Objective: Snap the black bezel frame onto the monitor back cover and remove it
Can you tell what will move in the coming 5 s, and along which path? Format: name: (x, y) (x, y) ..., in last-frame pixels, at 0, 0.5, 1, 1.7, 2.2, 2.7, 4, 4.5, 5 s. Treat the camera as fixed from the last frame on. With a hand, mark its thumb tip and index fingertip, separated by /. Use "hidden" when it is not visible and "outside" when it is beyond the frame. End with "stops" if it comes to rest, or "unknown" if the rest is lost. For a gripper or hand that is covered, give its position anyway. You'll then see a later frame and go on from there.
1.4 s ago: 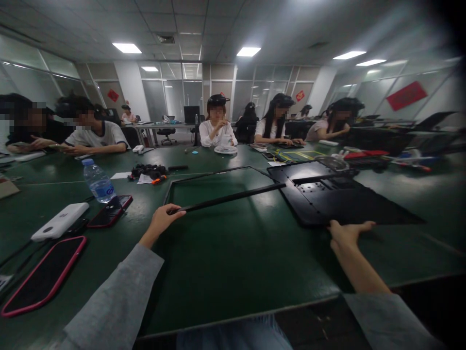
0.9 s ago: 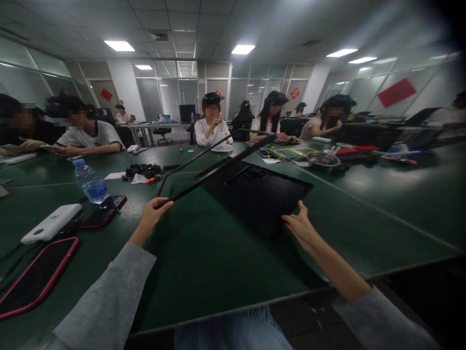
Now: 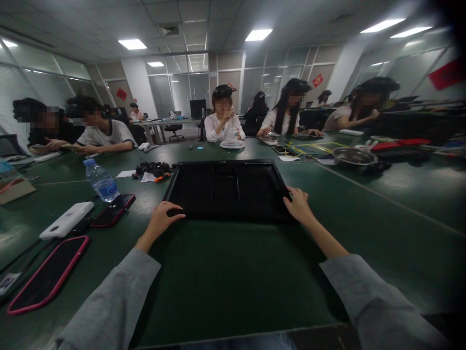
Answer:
black bezel frame: (228, 189) (228, 187) (229, 191) (222, 194) (224, 196) (226, 200) (340, 184) (319, 175) (294, 164)
black monitor back cover: (228, 191) (228, 189) (229, 193) (222, 195) (224, 198) (226, 202) (340, 188) (341, 189) (341, 193)
left hand: (184, 214)/(181, 210) (187, 218)/(181, 214) (177, 206)/(171, 198) (166, 206)/(160, 208) (164, 207)/(160, 209) (161, 203)/(160, 211) (156, 204)/(159, 206) (156, 205)/(160, 206) (159, 203)/(156, 200)
right hand: (284, 196)/(282, 187) (282, 195)/(280, 186) (287, 196)/(286, 187) (280, 196)/(279, 188) (280, 198)/(280, 191) (275, 197)/(280, 186) (369, 218)/(416, 225) unknown

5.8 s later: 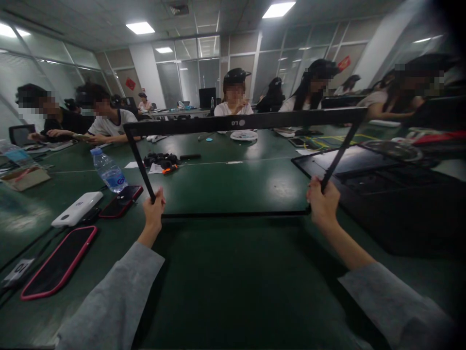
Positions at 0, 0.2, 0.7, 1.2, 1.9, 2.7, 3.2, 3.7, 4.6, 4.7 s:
black bezel frame: (239, 167) (243, 171) (235, 172) (231, 178) (230, 189) (232, 193) stops
left hand: (164, 188)/(162, 203) (169, 189)/(167, 204) (169, 194)/(164, 206) (176, 196)/(169, 193) (173, 202)/(175, 198) (179, 199)/(179, 200) (172, 201)/(174, 188) (184, 206)/(185, 200) stops
right hand: (312, 176)/(311, 186) (312, 177)/(312, 188) (294, 185)/(301, 199) (293, 191)/(297, 189) unknown

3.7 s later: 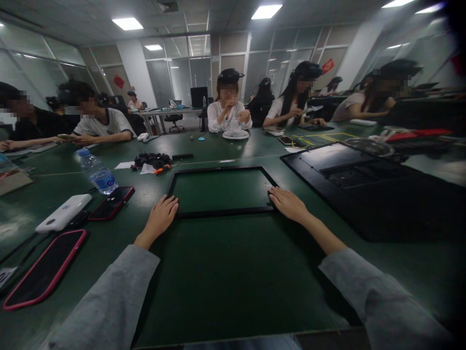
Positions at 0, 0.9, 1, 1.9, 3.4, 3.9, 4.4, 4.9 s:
black bezel frame: (223, 192) (223, 192) (223, 192) (223, 192) (223, 192) (223, 189) (226, 180) (227, 166)
black monitor back cover: (364, 186) (364, 186) (364, 186) (364, 186) (364, 186) (367, 190) (371, 193) (242, 187)
left hand: (176, 205)/(178, 200) (176, 205)/(178, 200) (176, 205)/(178, 200) (175, 206)/(177, 200) (187, 218)/(183, 207) (184, 212)/(184, 209) (183, 207)/(182, 204) (178, 200)/(176, 196)
right hand: (270, 196)/(267, 191) (271, 195)/(270, 188) (272, 196)/(270, 188) (271, 196)/(265, 190) (334, 184)/(333, 175) unknown

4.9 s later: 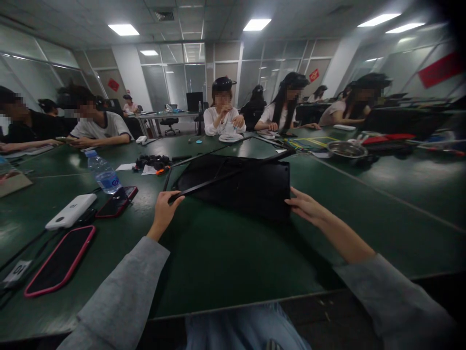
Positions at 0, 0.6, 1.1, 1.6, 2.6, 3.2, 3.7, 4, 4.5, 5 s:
black bezel frame: (227, 164) (231, 171) (229, 179) (227, 181) stops
black monitor back cover: (239, 185) (228, 179) (227, 182) (227, 183) stops
left hand: (182, 196)/(180, 193) (190, 202)/(188, 197) (190, 210)/(188, 206) (174, 197)/(170, 191) (172, 198)/(170, 195) (173, 199)/(170, 195) (174, 199)/(171, 196) (173, 196)/(172, 198) stops
right hand: (283, 201)/(282, 184) (292, 174)/(286, 175) (283, 191)/(281, 185) (279, 188)/(278, 180) (283, 189)/(281, 180) (285, 189)/(284, 181) (283, 191)/(282, 181) (283, 189)/(282, 180) (284, 185)/(283, 181) (286, 184)/(284, 181)

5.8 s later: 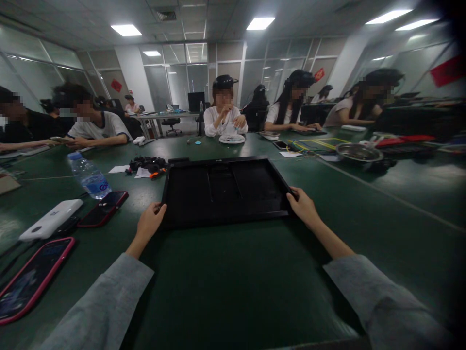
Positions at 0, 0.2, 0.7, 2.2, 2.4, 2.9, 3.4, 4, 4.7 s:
left hand: (165, 205)/(162, 205) (164, 202)/(158, 197) (195, 197)/(186, 179) unknown
right hand: (288, 194)/(287, 188) (289, 193)/(294, 185) (263, 191)/(280, 170) (243, 201)/(244, 189) (243, 201)/(244, 189) (244, 201)/(244, 189) (246, 200)/(245, 188) (282, 185)/(279, 173) (287, 198)/(286, 187)

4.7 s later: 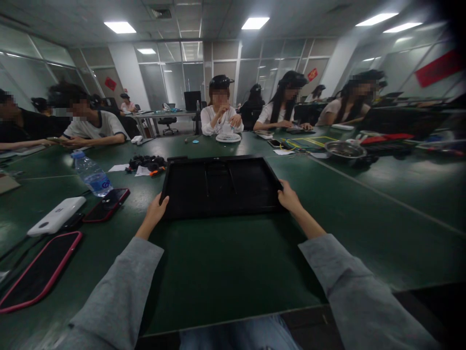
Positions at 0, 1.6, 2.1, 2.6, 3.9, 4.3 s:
black monitor back cover: (221, 188) hidden (336, 179) stops
left hand: (168, 196)/(166, 191) (163, 197)/(161, 194) (163, 197)/(162, 193) (166, 192)/(155, 185) (169, 200)/(169, 199) (167, 196)/(167, 198)

